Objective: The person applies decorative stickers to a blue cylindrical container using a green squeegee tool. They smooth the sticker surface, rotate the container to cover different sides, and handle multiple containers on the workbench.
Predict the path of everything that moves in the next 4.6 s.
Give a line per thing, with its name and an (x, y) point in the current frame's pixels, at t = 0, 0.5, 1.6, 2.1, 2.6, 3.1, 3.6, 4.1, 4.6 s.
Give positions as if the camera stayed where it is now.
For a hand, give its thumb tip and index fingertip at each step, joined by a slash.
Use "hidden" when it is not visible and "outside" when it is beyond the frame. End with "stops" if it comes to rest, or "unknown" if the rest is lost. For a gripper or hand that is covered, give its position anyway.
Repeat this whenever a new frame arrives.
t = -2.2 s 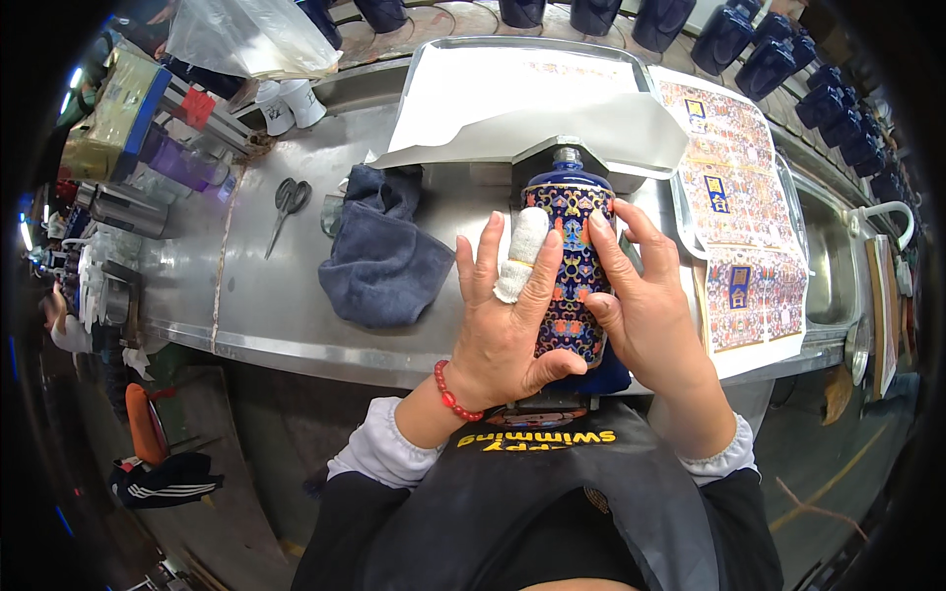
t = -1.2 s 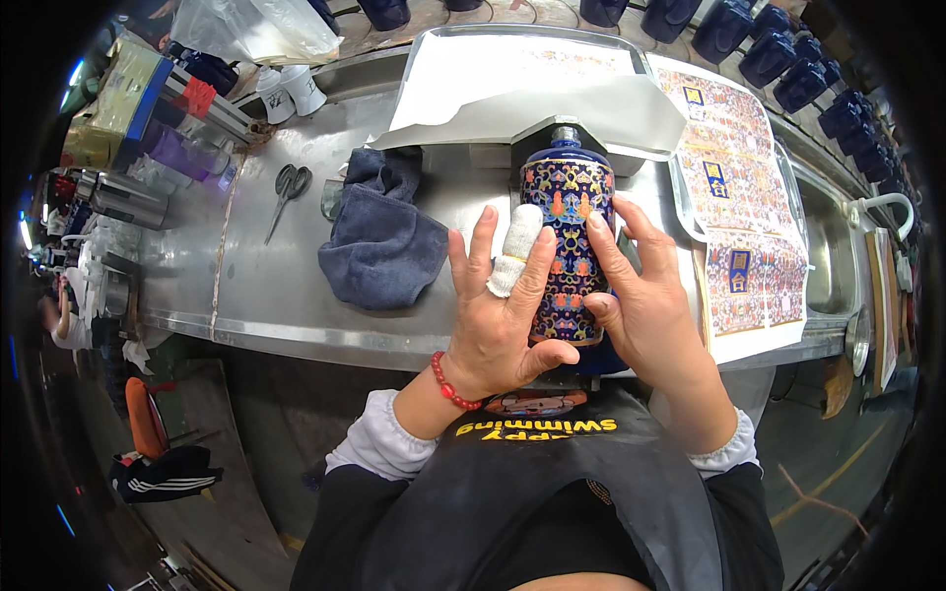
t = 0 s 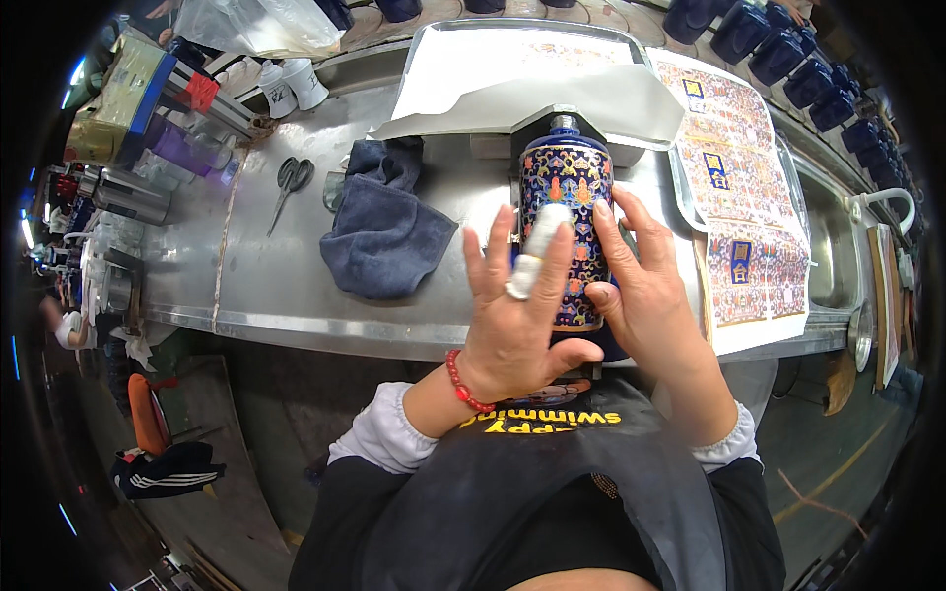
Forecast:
green squeegee: hidden hidden hidden hidden hidden (577, 277) (625, 243) (576, 328) (638, 163)
left hand: (596, 359)/(552, 232) (596, 352)/(554, 236) (582, 317)/(533, 198) (591, 328)/(557, 205) (564, 403)/(542, 278) (562, 322)/(513, 232) (571, 328)/(525, 228) (573, 326)/(534, 221) (569, 324)/(516, 228)

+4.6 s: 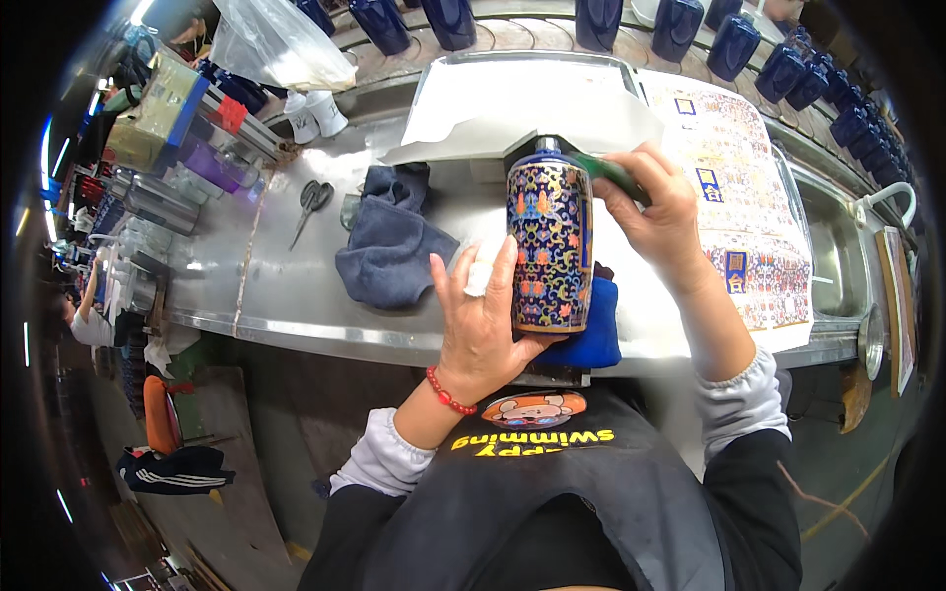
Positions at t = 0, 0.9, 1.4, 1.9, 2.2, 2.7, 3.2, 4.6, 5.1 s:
blue bottle with full floral decoration: (550, 241) (547, 240) (544, 239) (544, 243) (552, 242) (550, 241) (548, 236) (521, 282) (405, 435)
green squeegee: (609, 174) (584, 239) (577, 385) (629, 274) (620, 270) (612, 261) (612, 265) hidden hidden
left hand: (560, 333)/(505, 240) (559, 333)/(506, 239) (554, 338)/(497, 235) (554, 341)/(494, 234) (562, 340)/(501, 230) (570, 361)/(522, 210) (562, 324)/(529, 177) (444, 170)/(479, 181) (269, 421)/(272, 386)
right hand: (593, 221)/(586, 197) (587, 262)/(582, 235) (599, 382)/(587, 368) (630, 284)/(626, 279) (621, 267)/(615, 263) (612, 252)/(607, 251) (610, 263)/(603, 245) (581, 345)/(613, 288) (509, 412)/(494, 338)

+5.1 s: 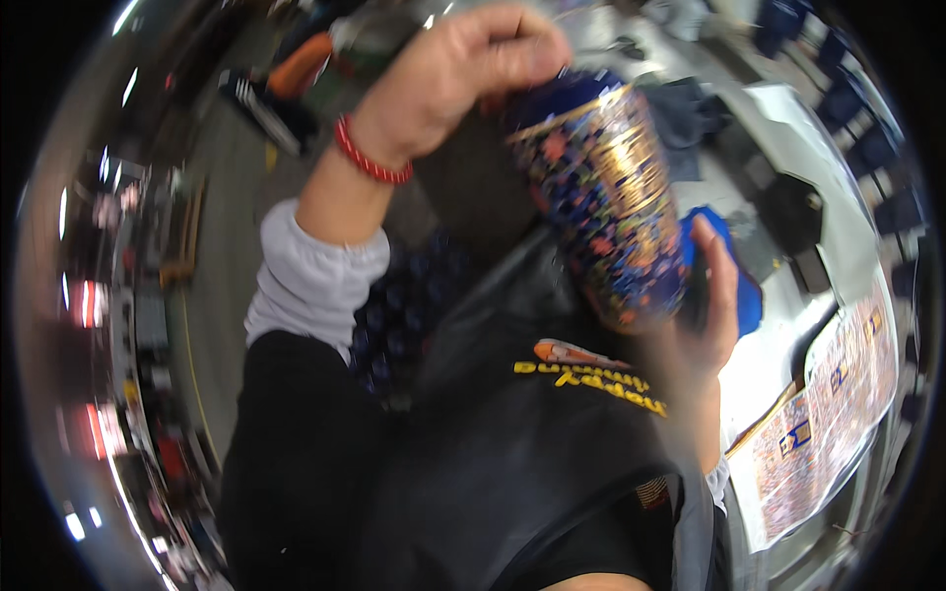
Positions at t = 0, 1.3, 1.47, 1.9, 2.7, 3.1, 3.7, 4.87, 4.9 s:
blue bottle with full floral decoration: (603, 199) (424, 228) (427, 229) hidden hidden hidden hidden hidden hidden
glossy blue bottle: hidden hidden hidden hidden hidden hidden (861, 125) (772, 242) (763, 248)
green squeegee: hidden hidden hidden hidden hidden (878, 444) (797, 526) hidden hidden
gray-blue cloth: (683, 126) (683, 126) (683, 126) (683, 126) (669, 118) (692, 115) hidden (649, 105) (649, 105)
left hand: (546, 63)/(558, 61) (424, 222)/(413, 224) (429, 224)/(417, 227) (435, 183)/(422, 184) (642, 141)/(654, 124) (703, 82)/(716, 62) unknown
right hand: (634, 299)/(704, 235) (621, 189)/(633, 161) (618, 194)/(621, 160) (583, 199)/(596, 161) (757, 415)/(775, 390) (892, 434)/(905, 415) (803, 536)/(813, 523) (718, 322)/(794, 281) (709, 317)/(783, 275)

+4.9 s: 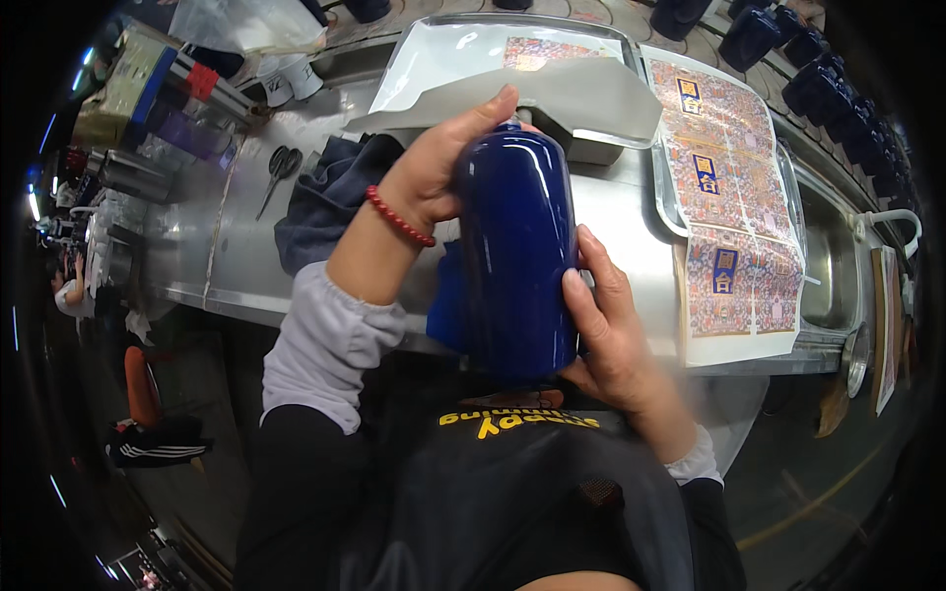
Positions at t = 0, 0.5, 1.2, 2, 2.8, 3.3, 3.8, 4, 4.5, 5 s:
glossy blue bottle: (517, 248) (539, 235) (535, 226) (518, 224) (513, 224) (509, 232) (501, 228) (514, 222) (527, 229) (533, 226)
floral sticker with blue and gold label: (690, 96) (690, 96) (690, 96) (690, 96) (681, 95) (717, 57) (800, 253) (791, 271) (833, 253) (783, 181)
left hand: (495, 78)/(546, 136) (485, 93)/(535, 140) (530, 321)/(491, 196) (515, 333)/(500, 251) (472, 287)/(467, 227) (478, 322)/(456, 247) (468, 339)/(425, 249) (486, 336)/(448, 243) (526, 327)/(477, 223) (512, 346)/(473, 209)
right hand: (539, 339)/(553, 271) (535, 330)/(572, 253) (569, 317)/(602, 202) (720, 145)/(709, 111) (693, 71)/(700, 69) (742, 55)/(751, 56) (807, 266)/(808, 278) (802, 281)/(802, 297) (853, 238)/(859, 243) (820, 167)/(845, 177)

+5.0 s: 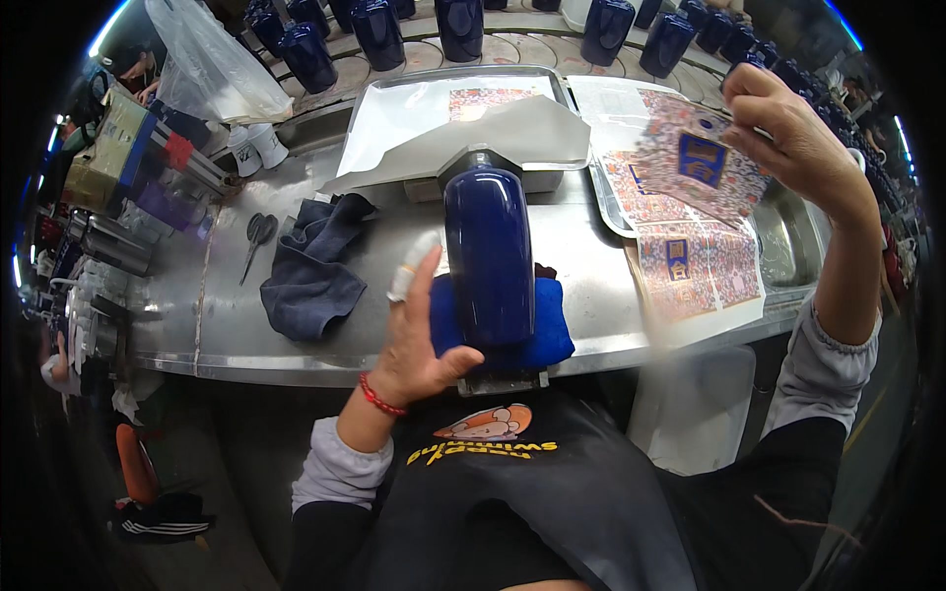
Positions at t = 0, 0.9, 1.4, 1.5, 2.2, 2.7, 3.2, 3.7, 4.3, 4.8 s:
floral sticker with blue and gold label: (701, 160) (498, 269) (498, 254) stops
left hand: (491, 356)/(438, 243) (439, 214)/(438, 232) (431, 199)/(435, 199) (423, 207)/(408, 175) (473, 290)/(449, 198) (489, 326)/(462, 210) (480, 305)/(445, 194) (487, 296)/(451, 195) (483, 329)/(462, 204) unknown
right hand: (732, 136)/(758, 136) (529, 209)/(557, 201) (538, 187)/(540, 172) (551, 191)/(547, 156) (522, 278)/(527, 191) (530, 336)/(528, 207) (530, 331)/(530, 189) (526, 317)/(526, 190) (534, 332)/(522, 196) (536, 335)/(521, 195)

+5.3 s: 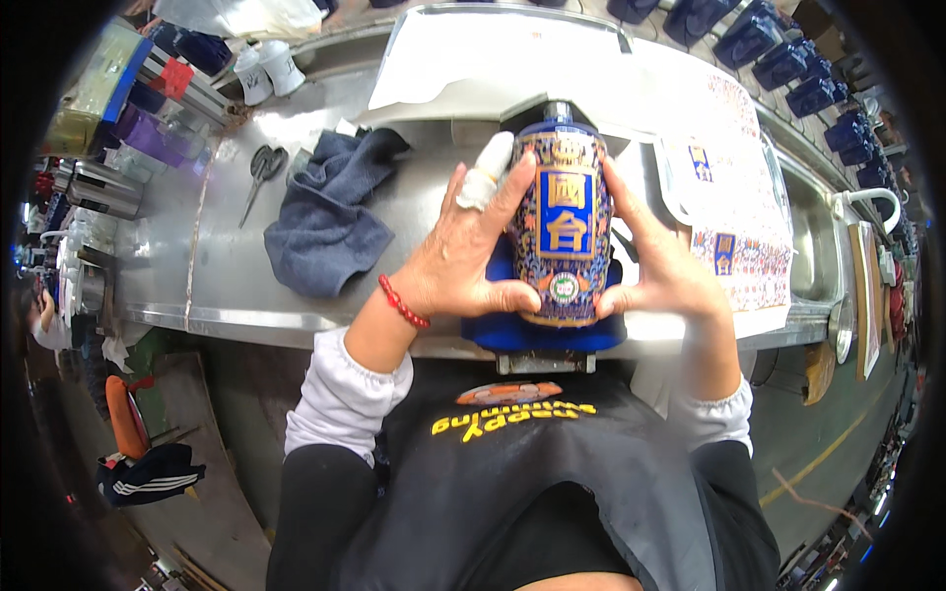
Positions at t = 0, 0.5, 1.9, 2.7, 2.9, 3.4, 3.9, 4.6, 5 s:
glossy blue bottle: (562, 219) (563, 222) (560, 218) (553, 220) (550, 220) (558, 214) (567, 216) (546, 203) (552, 219)
green squeegee: hidden hidden (578, 317) (625, 261) (618, 261) (614, 261) (610, 263) (622, 260) (613, 261)
floral sticker with blue and gold label: (566, 217) (567, 221) (566, 215) (536, 217) (536, 210) (538, 170) (536, 173) (534, 177) (541, 195)
left hand: (539, 315)/(531, 160) (546, 296)/(518, 155) (552, 375)/(551, 270) (547, 320)/(528, 223) (561, 334)/(559, 240) (624, 348)/(592, 188) (641, 294)/(591, 146) (627, 362)/(602, 215) (595, 374)/(554, 243)
right hand: (594, 324)/(601, 165) (591, 315)/(605, 155) (594, 341)/(582, 320) (633, 249)/(624, 245) (623, 250)/(615, 249) (617, 251)/(613, 255) stops

